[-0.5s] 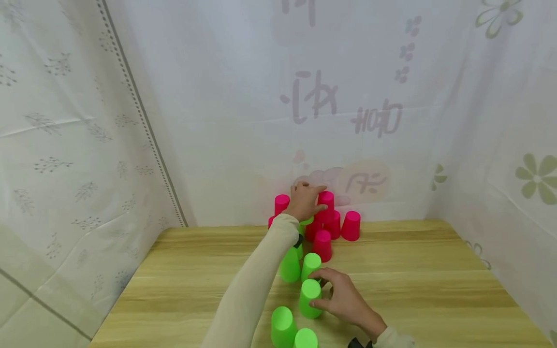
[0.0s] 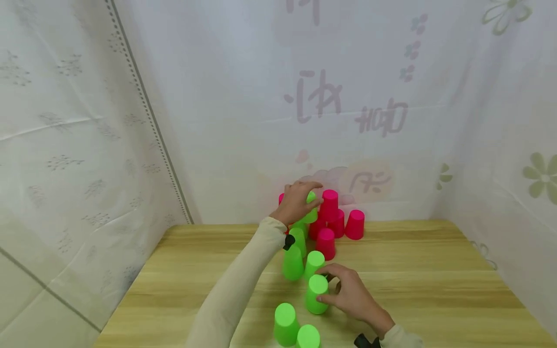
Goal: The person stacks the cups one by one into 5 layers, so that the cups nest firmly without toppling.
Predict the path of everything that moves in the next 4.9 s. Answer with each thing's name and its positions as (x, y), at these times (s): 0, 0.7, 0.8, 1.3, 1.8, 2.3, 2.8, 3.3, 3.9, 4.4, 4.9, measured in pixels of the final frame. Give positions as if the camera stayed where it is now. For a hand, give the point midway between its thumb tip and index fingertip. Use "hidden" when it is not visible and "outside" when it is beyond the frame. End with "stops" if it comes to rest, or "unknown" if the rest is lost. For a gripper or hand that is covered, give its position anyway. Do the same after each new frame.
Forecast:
green plastic cup: (317, 294) (336, 282) (339, 278) (350, 251) (351, 228) (351, 210) (350, 205) stops
green plastic cup: (293, 264) (293, 264) (293, 264) (293, 264) (293, 265) (292, 266) (286, 258) (290, 240) (294, 202) (294, 186) (294, 184)
left hand: (317, 195) (290, 242) (289, 247) (289, 258) (289, 259) (288, 261) (282, 254) (285, 237) (290, 195) (288, 176) (288, 176)
right hand: (309, 290) (328, 276) (331, 273) (344, 245) (346, 221) (344, 202) (345, 197) (348, 194) (357, 213) (323, 256) (308, 264)

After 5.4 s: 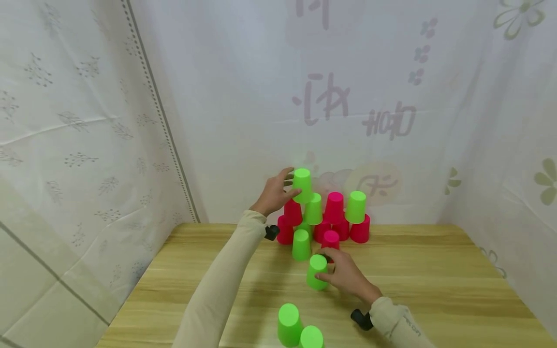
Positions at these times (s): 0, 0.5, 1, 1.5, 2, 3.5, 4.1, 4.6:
green plastic cup: (318, 272) (321, 272) (323, 264) (325, 248) (330, 216) (326, 185) (327, 184) (336, 183)
green plastic cup: (290, 325) (290, 325) (290, 325) (290, 325) (290, 325) (290, 326) (288, 321) (288, 293)
left hand: (291, 180) (275, 200) (281, 275) (278, 307) (282, 321) (283, 325) (280, 317) (280, 290)
right hand: (308, 269) (310, 267) (313, 261) (316, 244) (323, 209) (320, 176) (323, 176) (337, 184)

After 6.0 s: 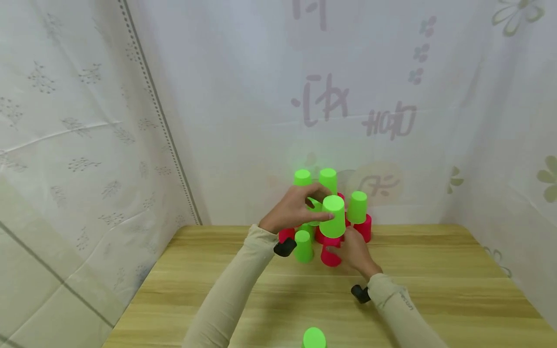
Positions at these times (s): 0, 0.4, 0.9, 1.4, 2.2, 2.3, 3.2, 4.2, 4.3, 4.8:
green plastic cup: (332, 217) (347, 200) (350, 190) (352, 185) (349, 185) (349, 185) (345, 187) stops
pink plastic cup: (331, 251) (331, 251) (332, 251) (331, 252) (331, 252) (331, 252) (331, 252) (335, 237) (336, 234) (338, 215)
left hand: (327, 210) (343, 192) (348, 181) (349, 178) (343, 178) (342, 178) (290, 195) (296, 240) stops
right hand: (323, 239) (324, 245) (323, 245) (323, 246) (323, 246) (323, 246) (324, 244) (329, 229) (330, 226) (332, 206)

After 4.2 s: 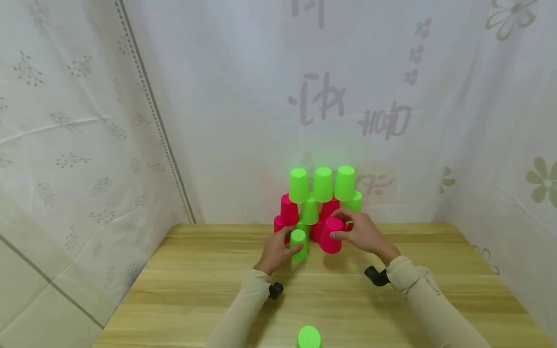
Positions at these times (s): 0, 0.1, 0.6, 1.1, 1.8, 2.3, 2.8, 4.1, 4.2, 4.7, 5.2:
pink plastic cup: (332, 235) (333, 232) (335, 213) (336, 188) (339, 159) stops
green plastic cup: (298, 246) (299, 246) (299, 247) (298, 248) (297, 248) (298, 248) (298, 248) (298, 232) (297, 228) (301, 208) (302, 183)
left hand: (291, 239) (292, 239) (292, 241) (293, 242) (292, 242) (292, 242) (293, 242) (292, 225) (292, 222) (294, 200) (297, 175)
right hand: (325, 227) (326, 225) (328, 204) (331, 178) (332, 148) (332, 145) (331, 145) (349, 192) (349, 204) (335, 269) (311, 314)

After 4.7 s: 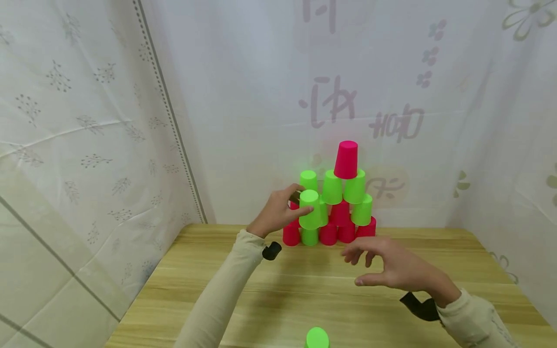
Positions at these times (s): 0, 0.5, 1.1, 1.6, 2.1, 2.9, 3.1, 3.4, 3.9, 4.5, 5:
green plastic cup: (310, 210) (312, 185) (319, 160) stops
green plastic cup: (318, 339) (318, 339) (318, 339) (318, 339) (318, 339) (318, 334) (322, 334) (328, 325) (333, 278) (335, 231) (340, 195)
left hand: (304, 202) (307, 177) (313, 152) (314, 153) (310, 162) (296, 173) (283, 193) (279, 234) (281, 278) (282, 296) (284, 299)
right hand: (344, 271) (319, 315) (309, 335) (305, 338) (305, 343) (309, 340) (312, 338) (321, 320) (328, 272) (330, 221) (337, 184)

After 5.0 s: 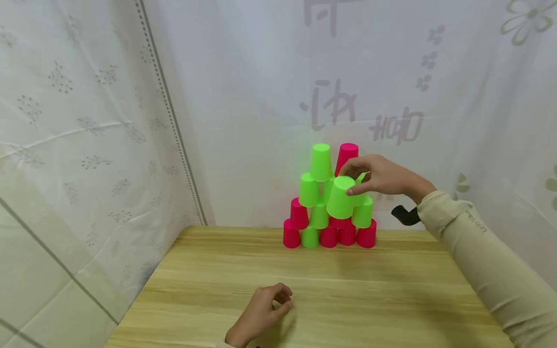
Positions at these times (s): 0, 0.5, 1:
green plastic cup: (341, 197) (340, 156) (336, 125)
right hand: (338, 187) (337, 142) (332, 113)

